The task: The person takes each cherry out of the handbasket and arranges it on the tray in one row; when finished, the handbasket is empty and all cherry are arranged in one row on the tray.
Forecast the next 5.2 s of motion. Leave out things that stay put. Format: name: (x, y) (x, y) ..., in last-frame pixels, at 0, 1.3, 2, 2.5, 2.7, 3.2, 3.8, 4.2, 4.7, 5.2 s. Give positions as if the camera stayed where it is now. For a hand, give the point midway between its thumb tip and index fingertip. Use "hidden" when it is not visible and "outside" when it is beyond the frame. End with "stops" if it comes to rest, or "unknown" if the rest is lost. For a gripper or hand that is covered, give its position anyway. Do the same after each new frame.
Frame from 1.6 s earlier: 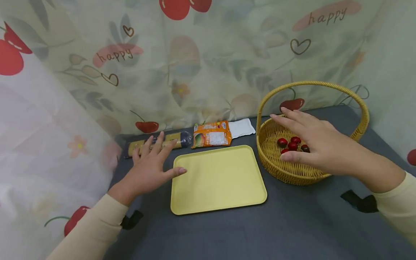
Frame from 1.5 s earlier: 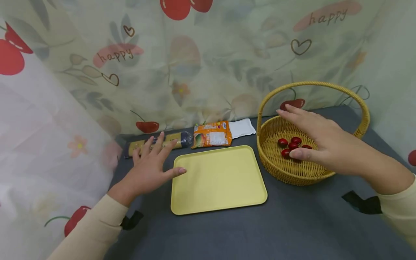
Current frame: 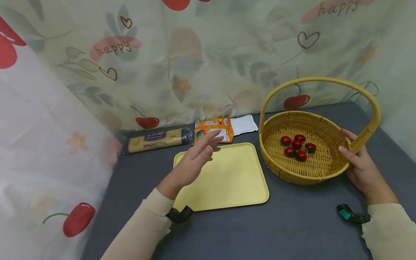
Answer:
red cherry: (286, 140) (286, 140) (290, 132) (293, 128) (298, 122) (257, 133) (247, 159) (253, 167) (257, 171) (257, 170)
left hand: (219, 138) (286, 111) (288, 137) (295, 128) (296, 122) (259, 132) (250, 159) (254, 167) (258, 170) (258, 168)

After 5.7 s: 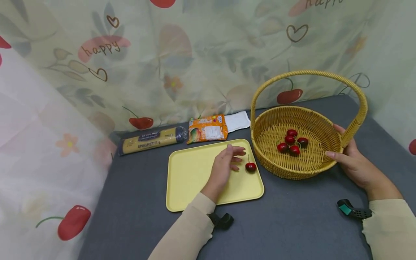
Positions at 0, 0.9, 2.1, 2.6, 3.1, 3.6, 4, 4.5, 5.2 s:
red cherry: (283, 147) (283, 147) hidden hidden (289, 133) (285, 125) (271, 126) (246, 135) (235, 155)
left hand: (238, 146) (271, 112) (285, 139) (285, 144) (292, 132) (285, 124) (270, 123) (244, 132) (237, 153)

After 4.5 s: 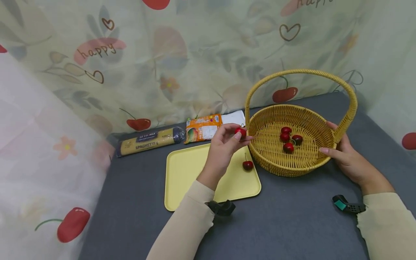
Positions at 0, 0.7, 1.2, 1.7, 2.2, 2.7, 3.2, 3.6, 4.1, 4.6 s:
red cherry: (241, 133) (232, 153) (235, 161) (237, 165) stops
left hand: (240, 130) (233, 151) (237, 158) (237, 161) (238, 162) (238, 165) (239, 165) (235, 156) (226, 142) (230, 133)

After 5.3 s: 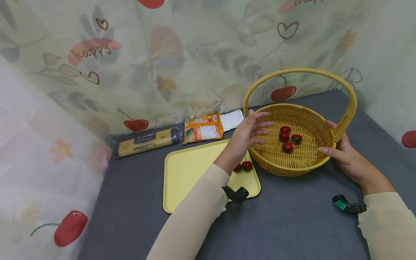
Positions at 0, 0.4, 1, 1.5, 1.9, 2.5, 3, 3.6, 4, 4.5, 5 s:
red cherry: (287, 147) (287, 147) (289, 147) (289, 154) (290, 154) (292, 142) (289, 133) (260, 132) (241, 142) (225, 155) (223, 165)
left hand: (260, 113) (283, 117) (291, 147) (289, 154) (290, 155) (292, 143) (289, 132) (263, 132) (243, 141) (228, 153) (225, 164)

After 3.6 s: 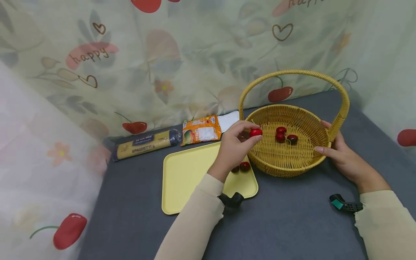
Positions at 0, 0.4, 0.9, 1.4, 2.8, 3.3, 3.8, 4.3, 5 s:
red cherry: (256, 133) (237, 143) (223, 156) (221, 166) (224, 169) stops
left hand: (259, 132) (240, 142) (225, 154) (223, 164) (225, 166) (221, 160) (211, 152) (208, 147) (233, 134)

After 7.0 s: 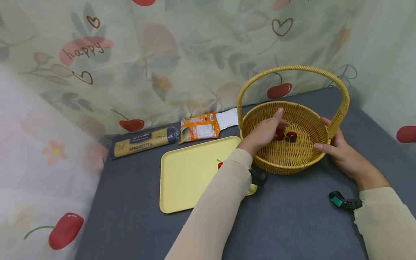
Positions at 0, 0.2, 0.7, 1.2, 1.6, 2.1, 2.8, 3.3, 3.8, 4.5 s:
red cherry: (280, 135) (280, 135) (280, 134) (281, 133) (281, 126) (281, 118) (257, 129) (235, 136) (216, 150) (205, 161)
left hand: (282, 119) (285, 122) (278, 138) (286, 137) (284, 126) (281, 116) (259, 127) (238, 135) (219, 146) (210, 158)

